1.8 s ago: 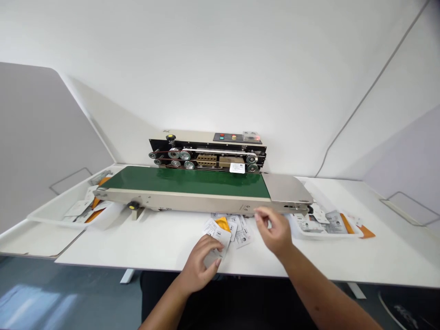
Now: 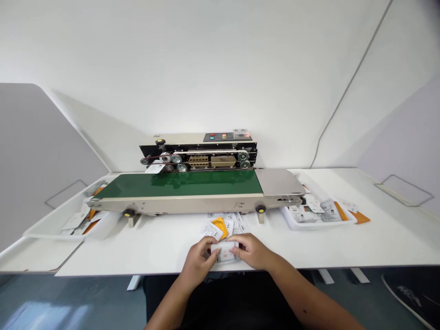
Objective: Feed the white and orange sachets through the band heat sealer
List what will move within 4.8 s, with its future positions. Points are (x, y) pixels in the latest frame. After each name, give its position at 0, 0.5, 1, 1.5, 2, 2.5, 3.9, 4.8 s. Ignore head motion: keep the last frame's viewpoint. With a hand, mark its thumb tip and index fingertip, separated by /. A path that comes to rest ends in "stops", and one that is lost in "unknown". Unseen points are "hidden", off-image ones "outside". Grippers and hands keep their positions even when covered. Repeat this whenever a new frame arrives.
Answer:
white sachet: (225, 251) (270, 159) (249, 164) (225, 166) (225, 166) (225, 166) (225, 166) hidden
white sachet: (212, 231) (212, 231) (212, 231) (216, 236) (218, 241) (212, 247) (258, 165) (222, 166)
orange sachet: (220, 226) (220, 226) (220, 226) (220, 226) (220, 226) (222, 235) (218, 237) (223, 235)
left hand: (217, 250)/(216, 247) (213, 248)/(213, 245) (212, 246)/(213, 251) (219, 246)/(219, 231) (222, 243)/(224, 229) (204, 249)/(211, 244) (209, 259)/(213, 251) (223, 250)/(226, 231)
right hand: (232, 251)/(224, 245) (273, 169)/(272, 166) (253, 168)/(256, 167) (254, 195)/(249, 191) (231, 248)/(224, 229) (232, 245)/(225, 228) (261, 170)/(262, 168) (231, 245)/(230, 249)

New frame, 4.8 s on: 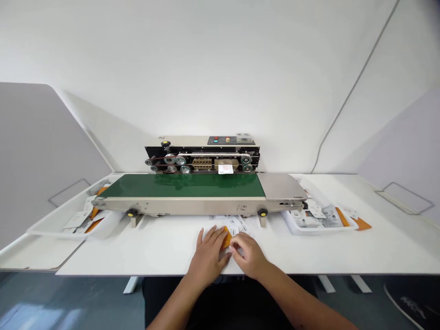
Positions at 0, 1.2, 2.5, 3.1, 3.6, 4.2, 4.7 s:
orange sachet: (225, 237) (226, 257) (226, 262) (225, 256) (225, 250) (226, 250) (227, 247)
left hand: (225, 252)/(228, 234) (219, 254)/(222, 248) (220, 252)/(222, 247) (217, 248)/(213, 248) (214, 245)/(209, 246) stops
right hand: (233, 247)/(233, 251) (230, 249)/(225, 245) (227, 252)/(222, 250) (231, 245)/(228, 245) (233, 245)/(226, 234) (234, 246)/(228, 240) (237, 244)/(232, 243)

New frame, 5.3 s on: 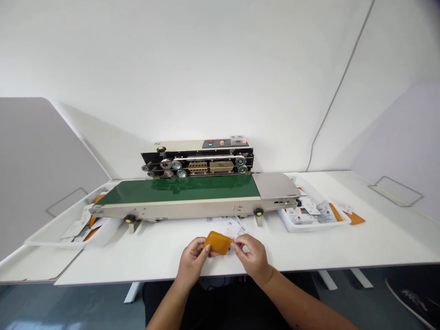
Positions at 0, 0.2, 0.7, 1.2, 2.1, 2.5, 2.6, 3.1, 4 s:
orange sachet: (218, 243) (216, 242) (243, 181) (247, 166) (203, 172) stops
white sachet: hidden hidden (223, 244) (223, 244) (224, 244) (226, 247) (225, 247) (225, 250) (254, 168)
left hand: (209, 245)/(209, 245) (205, 246)/(208, 243) (211, 254)/(213, 241) (208, 255)/(213, 246) (223, 255)/(224, 233) (224, 254)/(225, 237) (223, 255)/(225, 238) (215, 249)/(215, 246) (215, 252)/(217, 252)
right hand: (236, 245)/(234, 246) (233, 247)/(227, 244) (249, 191)/(248, 186) (251, 171)/(254, 169) (226, 246)/(218, 230) (223, 257)/(219, 233) (225, 250)/(219, 234) (229, 244)/(229, 240) (256, 172)/(258, 172)

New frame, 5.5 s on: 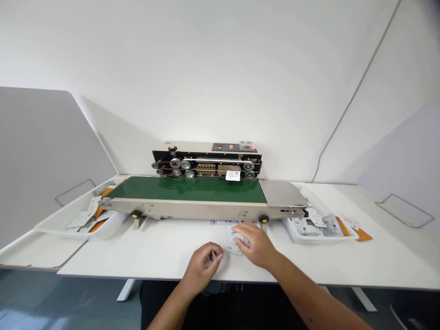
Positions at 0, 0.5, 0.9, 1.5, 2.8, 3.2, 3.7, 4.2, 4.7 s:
white sachet: (234, 241) (230, 240) (229, 254) (227, 253) (242, 176) stops
white sachet: hidden hidden (234, 231) (234, 231) (234, 231) (233, 234) (236, 234) (226, 244) (226, 243)
left hand: (220, 255)/(221, 258) (221, 253)/(222, 253) (226, 258)/(228, 252) (220, 253)/(221, 243) (214, 253)/(218, 247) (218, 252)/(221, 250) (219, 252)/(221, 246) (220, 252)/(219, 233) (220, 250)/(219, 233)
right hand: (238, 237)/(231, 228) (234, 245)/(228, 231) (234, 253)/(225, 245) (233, 251)/(229, 236) (259, 191)/(257, 185) (232, 247)/(225, 230) (242, 232)/(234, 232) (230, 240)/(228, 228) (223, 249)/(221, 251)

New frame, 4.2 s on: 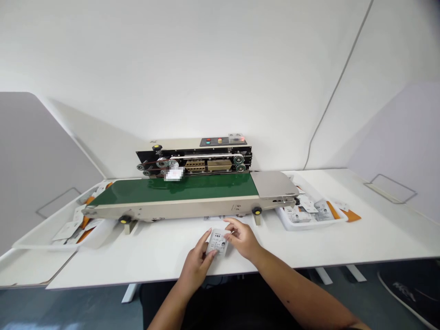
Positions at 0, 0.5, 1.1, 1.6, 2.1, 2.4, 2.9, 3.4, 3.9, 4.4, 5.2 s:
white sachet: (218, 242) (216, 242) (227, 214) (242, 170) (205, 176) stops
white sachet: (241, 235) (241, 235) (241, 235) (241, 235) (241, 235) (236, 233) (236, 233) (225, 249) (220, 245) (218, 242) (250, 168)
left hand: (214, 250)/(212, 231) (213, 248)/(212, 231) (213, 253)/(209, 232) (212, 254)/(212, 238) (212, 255)/(214, 241) (214, 256)/(217, 245) (216, 253)/(219, 248) (218, 257)/(218, 239) (211, 249)/(213, 235) (210, 248)/(208, 234) (208, 252)/(207, 237)
right hand: (223, 236)/(221, 225) (215, 247)/(214, 248) (232, 219)/(233, 214) (251, 171)/(252, 172) (243, 172)/(244, 170) (231, 233)/(226, 225) (233, 232)/(229, 231) (226, 241)/(222, 242) (223, 240)/(220, 236) (220, 244)/(218, 238) (252, 172)/(252, 170)

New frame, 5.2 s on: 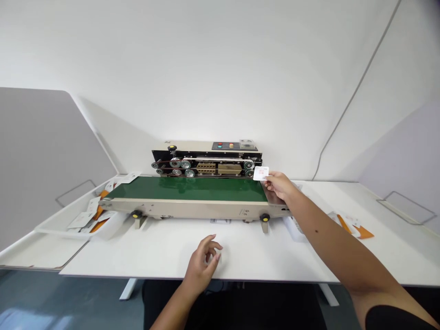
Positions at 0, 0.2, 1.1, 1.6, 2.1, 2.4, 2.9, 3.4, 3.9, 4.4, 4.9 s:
white sachet: (261, 173) (259, 173) (231, 211) (214, 243) (227, 233) (262, 176) (246, 175) (226, 174) stops
white sachet: (220, 221) (220, 221) (220, 221) (220, 221) (220, 221) (220, 221) (220, 221) (220, 221) (218, 221) (217, 232) (217, 242)
left hand: (216, 252)/(215, 237) (217, 253)/(216, 239) (216, 254)/(211, 232) (210, 251)/(217, 237) (216, 265)/(211, 238) (214, 261)/(216, 243) (214, 259)/(219, 247) (220, 259)/(225, 254) (224, 257)/(227, 255) (223, 256)/(226, 254) (218, 248)/(219, 233)
right hand: (263, 178)/(262, 175) (260, 178)/(261, 176) (242, 212)/(239, 213) (229, 254)/(221, 239) (235, 233)/(235, 231) (263, 180)/(266, 178) (255, 176)/(259, 178) (226, 251)/(225, 227) (218, 239)/(220, 219) (219, 240)/(215, 223) (219, 244)/(217, 244)

